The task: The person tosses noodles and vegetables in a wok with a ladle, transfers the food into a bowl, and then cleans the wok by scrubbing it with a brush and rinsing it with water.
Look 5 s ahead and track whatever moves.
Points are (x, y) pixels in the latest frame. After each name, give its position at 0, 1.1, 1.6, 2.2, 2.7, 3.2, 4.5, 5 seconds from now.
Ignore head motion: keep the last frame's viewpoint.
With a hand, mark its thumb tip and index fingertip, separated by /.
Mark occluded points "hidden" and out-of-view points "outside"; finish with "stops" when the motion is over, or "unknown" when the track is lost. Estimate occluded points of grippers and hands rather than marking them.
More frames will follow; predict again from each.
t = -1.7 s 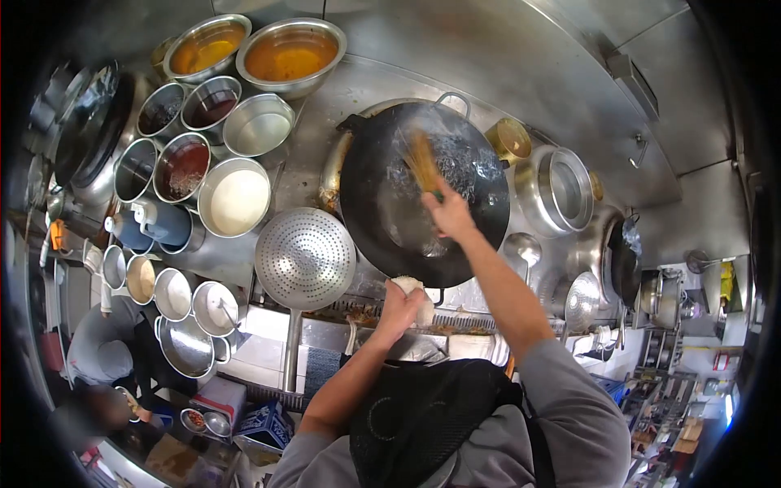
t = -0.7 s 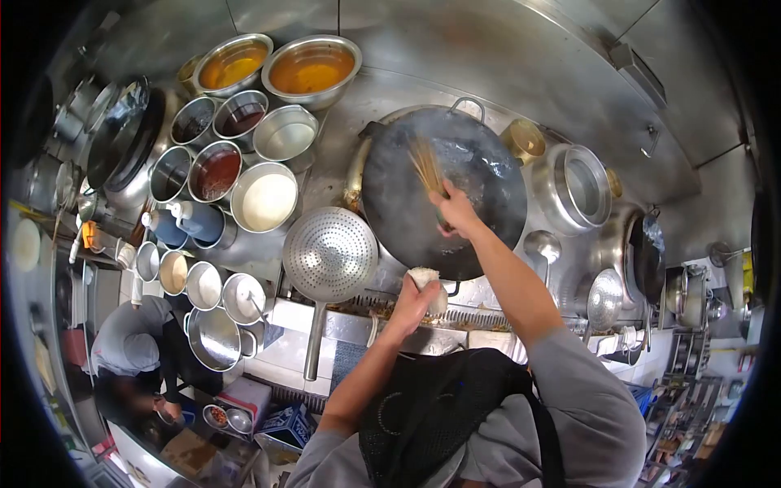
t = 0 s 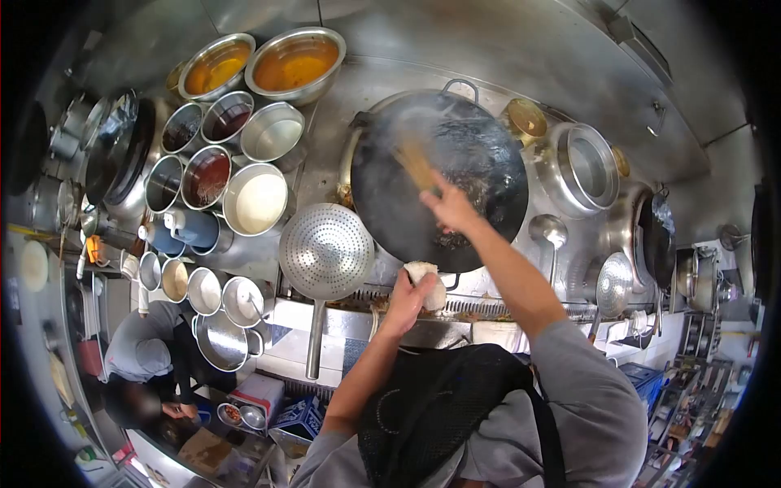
large black wok: (439, 181) (442, 180) (442, 182) (442, 182) (442, 182) (441, 183) (515, 196) (453, 186)
bamboo wok brush with green grip: (421, 172) (403, 225) (490, 213) (440, 246) (407, 191) (533, 219) (563, 242) (545, 200)
white folded cloth: (427, 284) (423, 281) (422, 279) (423, 280) (422, 280) (422, 278) (465, 311) (434, 298)
left hand: (431, 272)/(427, 264) (427, 270)/(425, 260) (426, 271)/(423, 259) (426, 271)/(423, 261) (426, 269)/(423, 261) (429, 267)/(426, 258) (467, 308)/(459, 282) (437, 287)/(420, 268)
right hand: (428, 194)/(436, 172) (431, 246)/(424, 214) (503, 232)/(498, 202) (471, 263)/(460, 231) (423, 220)/(430, 190) (542, 259)/(551, 234) (588, 273)/(564, 246) (550, 238)/(563, 213)

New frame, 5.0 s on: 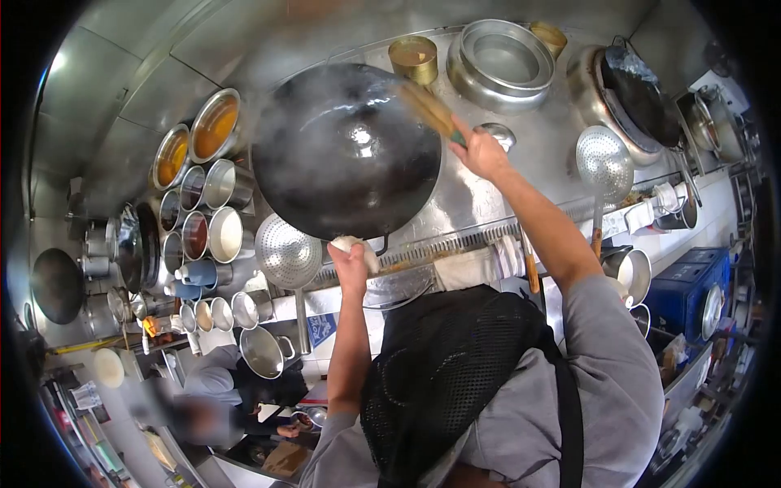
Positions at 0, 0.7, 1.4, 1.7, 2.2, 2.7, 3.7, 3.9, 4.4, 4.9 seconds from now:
bamboo wok brush with green grip: (434, 115) (499, 199) (472, 236) stops
white folded cloth: (358, 251) (346, 257) (332, 304) stops
steel ladle with wooden handle: (498, 138) (498, 138) (493, 144) (494, 140) (520, 46) (515, 57) (447, 53) (504, 39) (508, 48) (498, 20)
left hand: (357, 241)/(342, 231) (333, 241)/(342, 239) (335, 304)/(312, 293) (322, 290)/(297, 280) (387, 228)/(378, 233) (389, 224)/(381, 228) (388, 147)/(375, 135) (364, 159)/(350, 147) (475, 97)/(466, 82) (526, 50)/(511, 52)
right hand: (455, 147)/(458, 115) (494, 244)/(517, 212) (514, 222)/(525, 201) (519, 216)/(528, 197) (539, 121)/(547, 112) (529, 89)/(531, 97) (509, 142)/(509, 124) (529, 103)/(533, 94) (524, 105)/(520, 105) (509, 116)/(510, 119)

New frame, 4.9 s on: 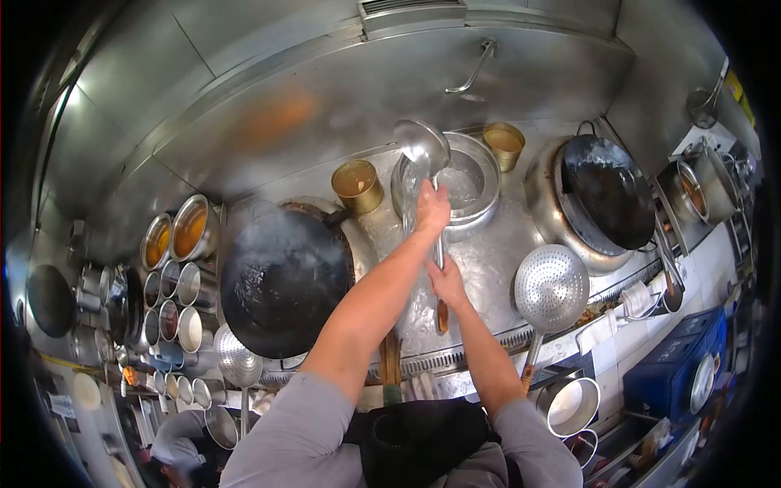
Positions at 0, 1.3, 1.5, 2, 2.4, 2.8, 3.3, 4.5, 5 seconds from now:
bamboo wok brush with green grip: (390, 367) (390, 367) (390, 367) (390, 367) (390, 367) (392, 367) (378, 316) (281, 333) (275, 329)
white folded cloth: (265, 408) (265, 408) (265, 408) (265, 408) (265, 408) (262, 405) (243, 389) (300, 363) (291, 365)
steel ladle with wooden handle: (422, 146) (360, 217) (310, 239) (397, 272) (429, 272) (407, 280) stops
left hand: (446, 182)/(433, 184) (325, 267)/(326, 262) (333, 259)/(330, 255) (238, 374)/(235, 365) (255, 417)/(250, 413) (270, 409)/(258, 398) (242, 384)/(246, 372) (297, 352)/(303, 350) (288, 352)/(294, 352)
right hand: (425, 259)/(429, 260) (422, 290)/(419, 285) (377, 326)/(375, 310) (429, 355)/(433, 331) (441, 352)/(451, 328) (389, 381)/(409, 360) (369, 361)/(396, 331) (292, 344)/(300, 318) (285, 338)/(294, 315)

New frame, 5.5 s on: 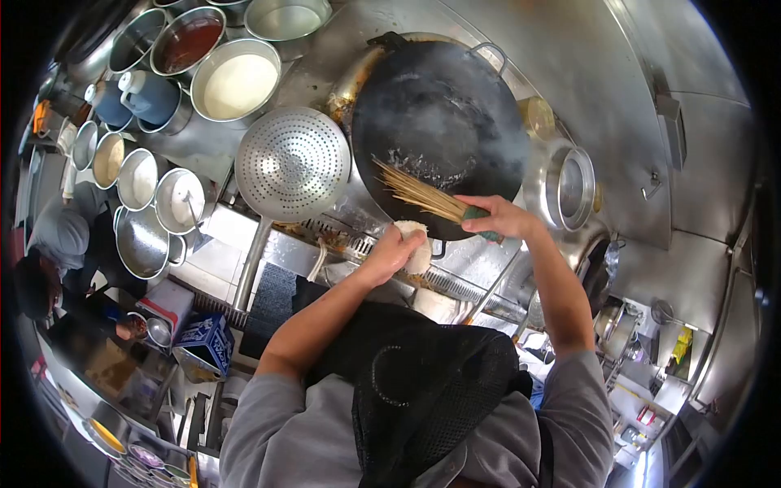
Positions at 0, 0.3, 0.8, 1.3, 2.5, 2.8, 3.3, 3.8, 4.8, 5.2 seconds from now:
bamboo wok brush with green grip: (439, 201) (485, 215) (388, 138) (413, 102) (430, 118) (497, 160) (415, 179) (438, 118) (500, 158) (405, 156)
white folded cloth: (415, 245) (414, 245) (416, 259) (405, 240) stops
left hand: (422, 230)/(425, 236) (423, 231)/(425, 231) (421, 234)/(413, 225) (412, 226)/(404, 219) (413, 234)/(409, 226) (409, 235)/(409, 223) stops
right hand: (473, 230)/(462, 199) (507, 238)/(497, 208) (389, 148)/(392, 134) (414, 106)/(410, 113) (426, 154)/(447, 136) (483, 187)/(507, 164) (426, 212)/(430, 184) (431, 155)/(450, 141) (489, 192)/(504, 167) (411, 194)/(421, 162)

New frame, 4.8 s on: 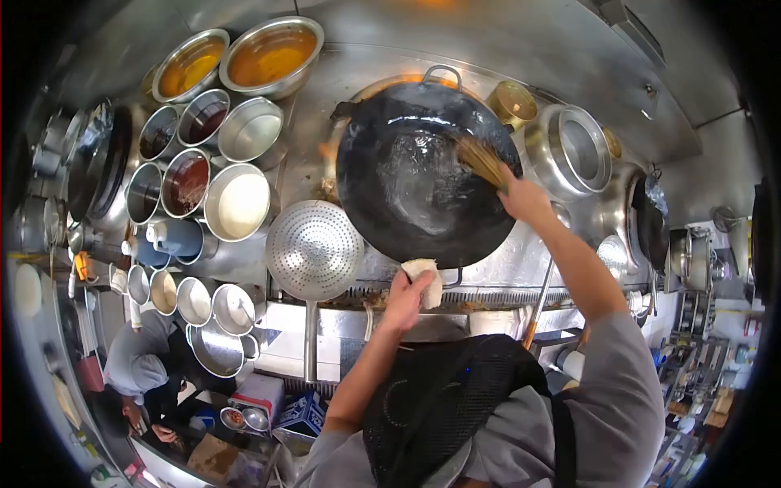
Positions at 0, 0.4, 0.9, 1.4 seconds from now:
large black wok: (428, 176) (433, 176) (437, 177) (443, 184)
bamboo wok brush with green grip: (484, 165) (391, 209) (545, 221) (524, 317)
right hand: (492, 200)/(495, 170) (413, 239)/(415, 205) (537, 262)/(561, 235) (518, 346)/(539, 321)

